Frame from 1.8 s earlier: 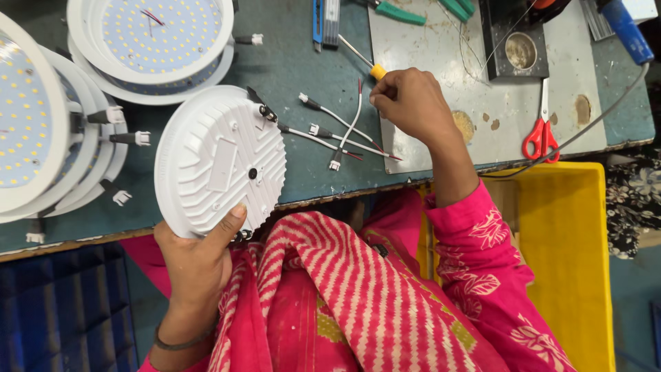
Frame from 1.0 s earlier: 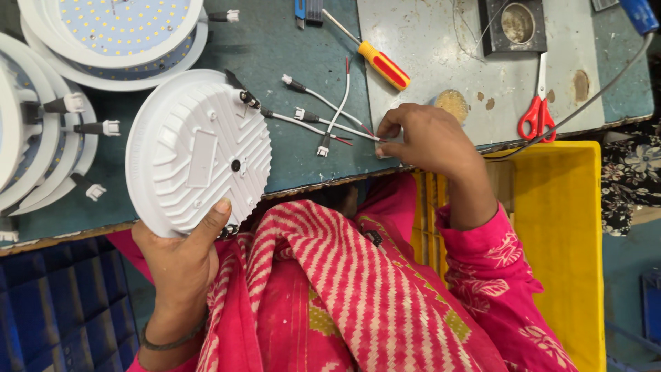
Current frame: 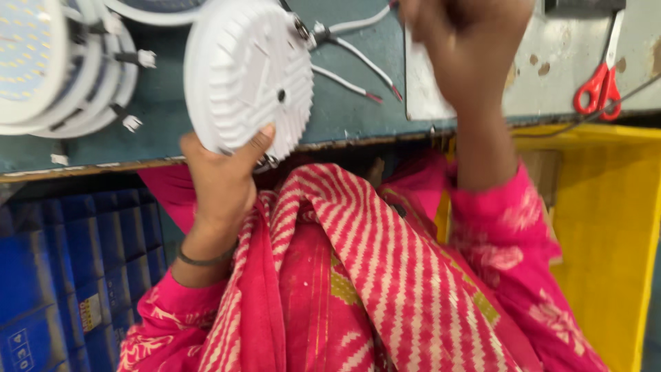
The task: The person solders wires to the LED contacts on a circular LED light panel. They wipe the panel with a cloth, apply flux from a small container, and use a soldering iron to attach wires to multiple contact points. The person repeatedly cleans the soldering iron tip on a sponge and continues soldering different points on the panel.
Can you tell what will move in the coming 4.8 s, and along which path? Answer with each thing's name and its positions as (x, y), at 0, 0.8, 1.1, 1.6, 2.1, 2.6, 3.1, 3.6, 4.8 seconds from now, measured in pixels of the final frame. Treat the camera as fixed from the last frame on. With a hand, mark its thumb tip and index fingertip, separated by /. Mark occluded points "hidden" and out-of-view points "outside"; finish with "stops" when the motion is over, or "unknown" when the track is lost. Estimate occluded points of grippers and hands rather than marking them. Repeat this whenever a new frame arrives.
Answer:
round white LED light panel: (250, 83) (260, 93) (262, 94) (265, 92) (269, 92) (290, 104) (378, 122) (364, 107) (358, 107)
white connector wire: (359, 61) (328, 115) (324, 116) (322, 117) (319, 118) hidden hidden hidden hidden
left hand: (269, 134)/(251, 107) (288, 145)/(287, 128) (288, 149)/(289, 133) (289, 152)/(291, 134) (293, 151)/(294, 132) (311, 167)/(307, 130) (352, 195)/(378, 167) (347, 178)/(372, 147) (344, 164)/(363, 149)
right hand: (390, 40)/(398, 35) (329, 119)/(326, 122) (328, 119)/(325, 123) (326, 117)/(323, 125) (318, 121)/(319, 113) (329, 116)/(332, 108) (362, 132)/(366, 116) (352, 136)/(358, 114) (341, 129)/(346, 92)

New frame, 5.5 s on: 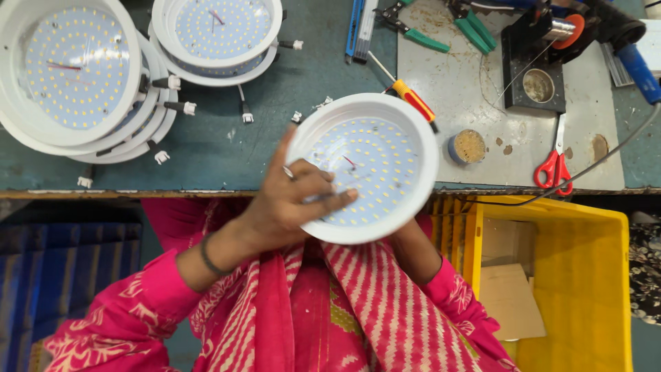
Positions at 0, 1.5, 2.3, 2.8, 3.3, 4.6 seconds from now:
round white LED light panel: (362, 167) (332, 142) (332, 142) (335, 134) (343, 146) (366, 148)
white connector wire: hidden (350, 208) (350, 208) (350, 208) (350, 208) (335, 207)
striped off-white cloth: hidden hidden (372, 12) (371, 64) (412, 31) (448, 47)
right hand: (350, 173)/(351, 141) (431, 169)/(432, 144) outside/(440, 13) (342, 142)/(343, 122) (365, 56)/(385, 21) (358, 199)/(357, 190)

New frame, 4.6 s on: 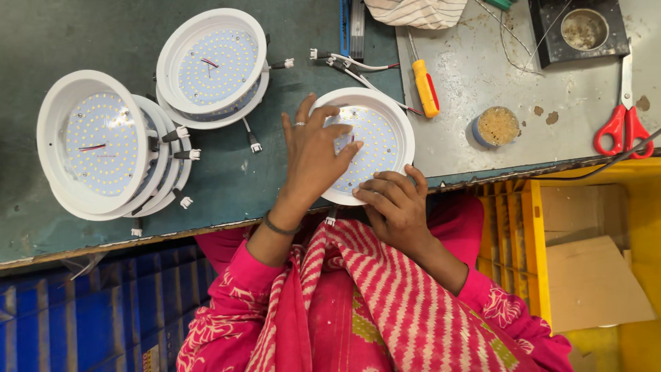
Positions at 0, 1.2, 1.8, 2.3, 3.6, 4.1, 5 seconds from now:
round white LED light panel: (362, 146) (364, 154) (367, 153) (364, 153) (354, 151) (353, 151) (347, 172)
white connector wire: (333, 215) (335, 219) (335, 214) (330, 215) (313, 213) (310, 214) hidden
small blue flux container: (496, 127) (496, 127) (496, 127) (496, 127) (496, 127) (480, 117) (389, 172)
left hand: (358, 144)/(349, 133) (361, 149)/(356, 149) (354, 144)/(340, 150) (358, 155)/(359, 154) (355, 152)/(353, 148) (354, 164)/(352, 159) (347, 180)/(349, 176)
right hand: (365, 199)/(358, 191) (369, 209)/(356, 204) (364, 210)/(358, 204) (361, 212)/(355, 203) (476, 151)/(529, 123) (464, 152)/(528, 102) (385, 191)/(405, 129)

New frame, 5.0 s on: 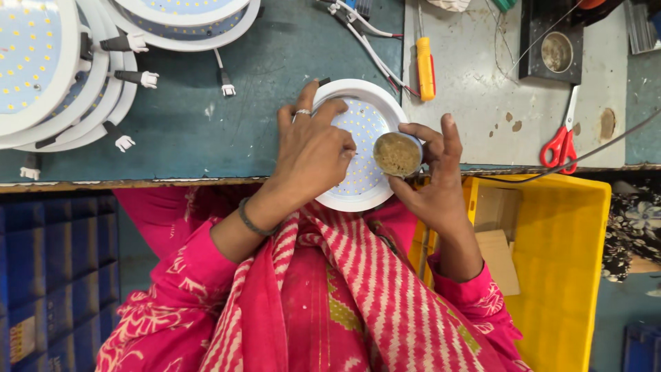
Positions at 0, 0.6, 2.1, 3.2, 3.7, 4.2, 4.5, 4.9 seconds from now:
round white LED light panel: (351, 145) (351, 145) (359, 145) (372, 143) stops
small blue flux container: (398, 154) (385, 155) (474, 114) stops
thin piece of solder wire: hidden hidden hidden hidden hidden (464, 99) (448, 96) (448, 96)
left hand: (347, 153)/(350, 149) (347, 156)/(348, 153) (347, 155)/(343, 153) (362, 152)/(359, 148) stops
right hand: (388, 173)/(449, 116) (377, 173)/(415, 116) (465, 129)/(543, 104) unknown

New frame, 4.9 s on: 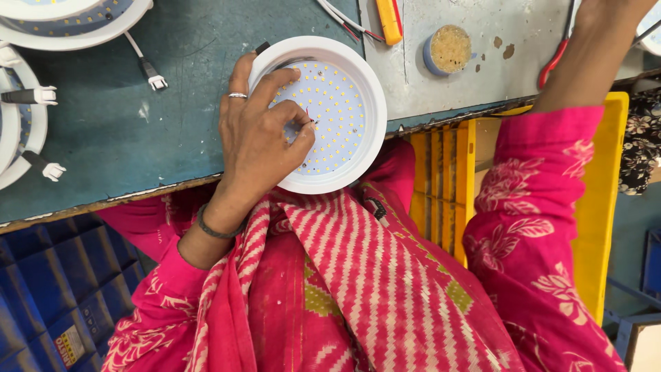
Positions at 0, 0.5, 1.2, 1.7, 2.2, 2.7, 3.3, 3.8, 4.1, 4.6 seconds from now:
round white LED light panel: (314, 115) (313, 113) (312, 113) (312, 111) (312, 112) (305, 124) stops
blue soldering iron: hidden hidden (605, 27) (574, 28) (569, 27) (586, 88) (428, 160) (434, 159) (430, 157) (439, 152)
left hand: (306, 128)/(299, 126) (304, 129)/(297, 125) (304, 130)/(295, 128) (302, 129)/(293, 129) (303, 129)/(294, 128) (296, 134)/(288, 131) (295, 139)/(290, 140) stops
right hand: outside (646, 7)/(631, 18) outside/(565, 27) (609, 11)/(590, 31) (598, 8)/(597, 21) (648, 87)/(625, 92) (421, 153)/(420, 145) (430, 155)/(428, 149) (427, 151)/(424, 143) (441, 146)/(438, 140)

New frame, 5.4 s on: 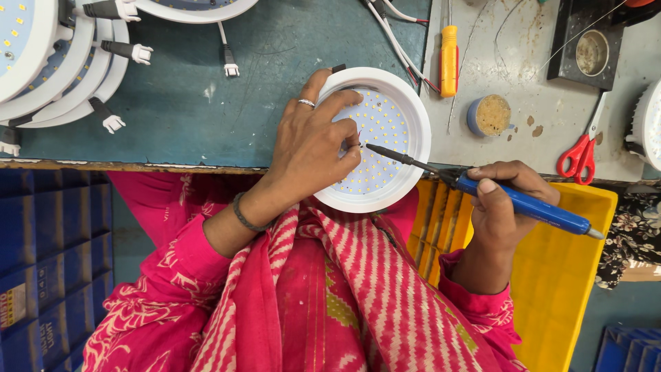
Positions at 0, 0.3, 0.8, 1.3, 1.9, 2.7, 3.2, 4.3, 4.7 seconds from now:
round white LED light panel: (366, 139) (365, 140) (366, 140) (357, 136) (344, 50) (351, 139) (356, 137) stops
white connector wire: hidden hidden hidden hidden hidden (382, 57) (415, 69) (403, 65) (402, 65)
small blue flux container: (490, 116) (490, 116) (490, 116) (490, 116) (490, 116) (490, 116) (490, 116) (497, 133) (464, 151)
blue soldering iron: (483, 190) (477, 189) (483, 189) (510, 182) (521, 131) (430, 133) (472, 158) (569, 146) (551, 153)
left hand: (350, 149)/(344, 148) (351, 149)/(345, 148) (351, 148)/(345, 147) (337, 182)/(343, 152) (311, 1)/outside (343, 164)/(351, 145) (371, 146)/(362, 136) (350, 140)/(344, 141) (348, 139)/(342, 141)
right hand: (488, 183)/(482, 173) (482, 183)/(475, 175) (490, 184)/(483, 175) (533, 185)/(521, 174) (515, 175)/(529, 133) (401, 172)/(418, 141) (422, 164)/(471, 159) (471, 155)/(556, 150) (437, 171)/(532, 165)

